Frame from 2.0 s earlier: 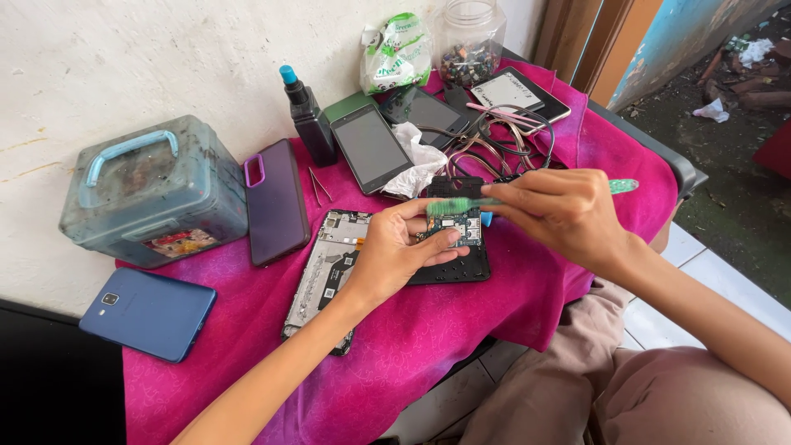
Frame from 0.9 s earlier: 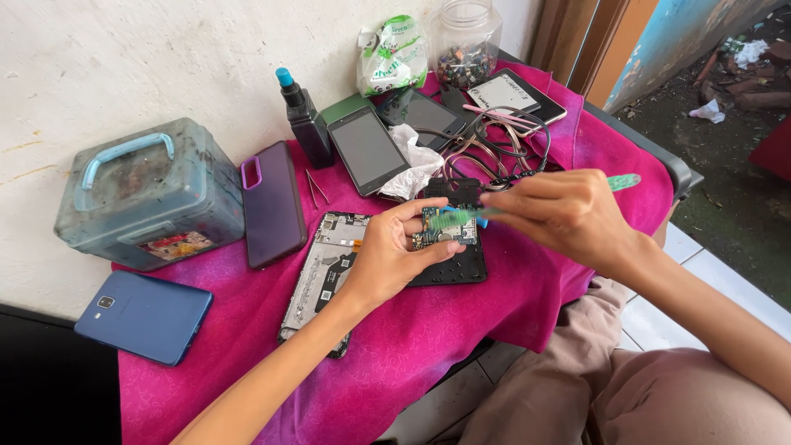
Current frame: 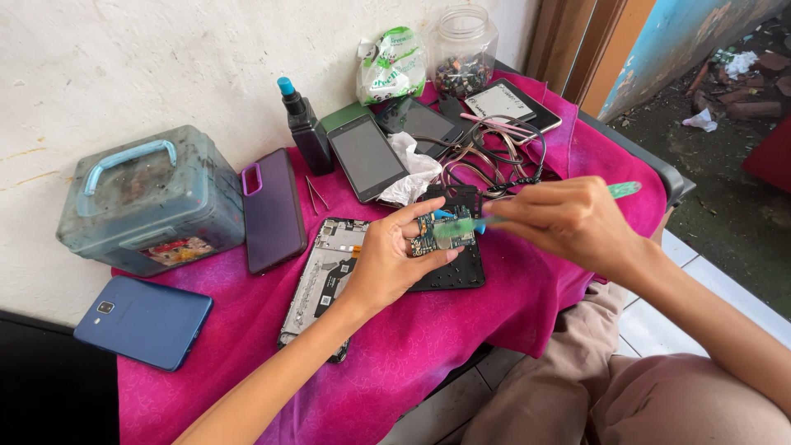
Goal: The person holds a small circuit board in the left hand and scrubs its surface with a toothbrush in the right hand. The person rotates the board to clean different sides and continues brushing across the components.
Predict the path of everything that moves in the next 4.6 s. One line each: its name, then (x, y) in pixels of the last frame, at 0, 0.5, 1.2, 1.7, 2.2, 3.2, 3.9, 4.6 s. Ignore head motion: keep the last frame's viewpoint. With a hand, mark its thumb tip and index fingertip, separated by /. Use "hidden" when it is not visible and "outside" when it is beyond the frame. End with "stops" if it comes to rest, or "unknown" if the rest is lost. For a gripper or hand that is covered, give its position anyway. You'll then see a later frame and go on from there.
small circuit board: (444, 232) (442, 232) (442, 225) (439, 215) (439, 220) (435, 223) (434, 219) (440, 226)
green toothbrush: (538, 209) (533, 213) (537, 210) (539, 210) (523, 218) (515, 213) (504, 219) (529, 205)
left hand: (457, 258)/(446, 201) (456, 255)/(444, 195) (455, 260)/(443, 189) (413, 207)/(431, 193) (410, 210)/(430, 201) (411, 203)/(435, 197) (407, 204)/(428, 200) (418, 211)/(440, 207)
right hand: (498, 222)/(493, 215) (494, 226)/(487, 217) (497, 224)/(491, 217) (498, 221)/(491, 215) (489, 231)/(479, 225) (477, 222)/(465, 213) (460, 233)/(453, 225) (492, 219)/(484, 211)

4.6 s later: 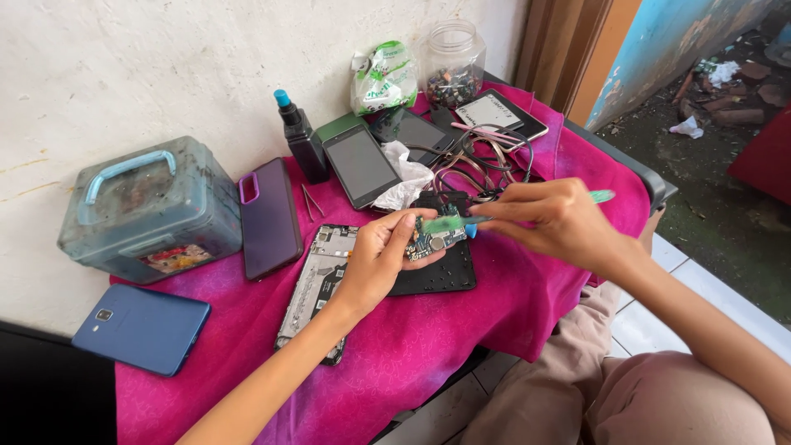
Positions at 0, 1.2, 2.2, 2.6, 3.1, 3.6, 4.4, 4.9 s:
green toothbrush: (518, 211) (537, 221) (519, 220) (534, 199) (513, 213) (514, 209) (507, 226) (516, 225)
left hand: (413, 218)/(433, 215) (411, 217)/(430, 215) (414, 219)/(434, 215) (441, 246)/(443, 212) (439, 243)/(439, 205) (439, 245)/(439, 204) (407, 216)/(426, 206) (412, 218)/(431, 212)
right hand: (482, 225)/(475, 217) (497, 237)/(491, 231) (481, 234)/(475, 225) (497, 205)/(487, 192) (481, 223)/(473, 213) (480, 215)/(468, 205) (476, 240)/(463, 235) (485, 238)/(472, 233)

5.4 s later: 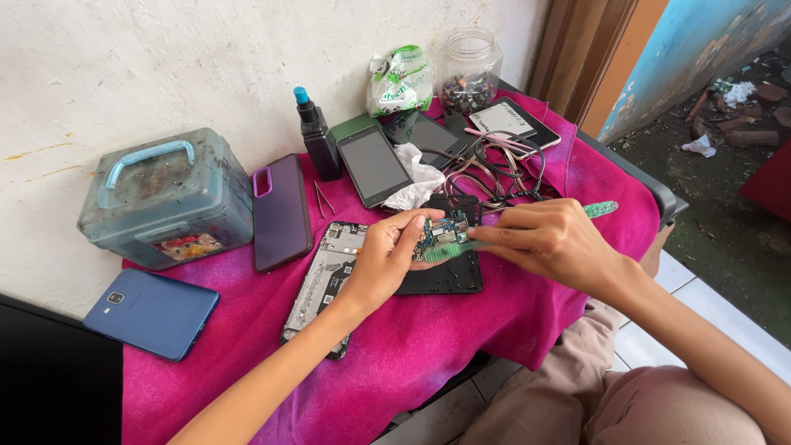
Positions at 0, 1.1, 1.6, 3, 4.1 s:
green toothbrush: (520, 230) (534, 213) (546, 213) (544, 219) (555, 214)
right hand: (486, 243)/(475, 238) (499, 223)/(493, 216) (507, 224)/(501, 220) (508, 230)/(501, 224) (514, 227)/(503, 214)

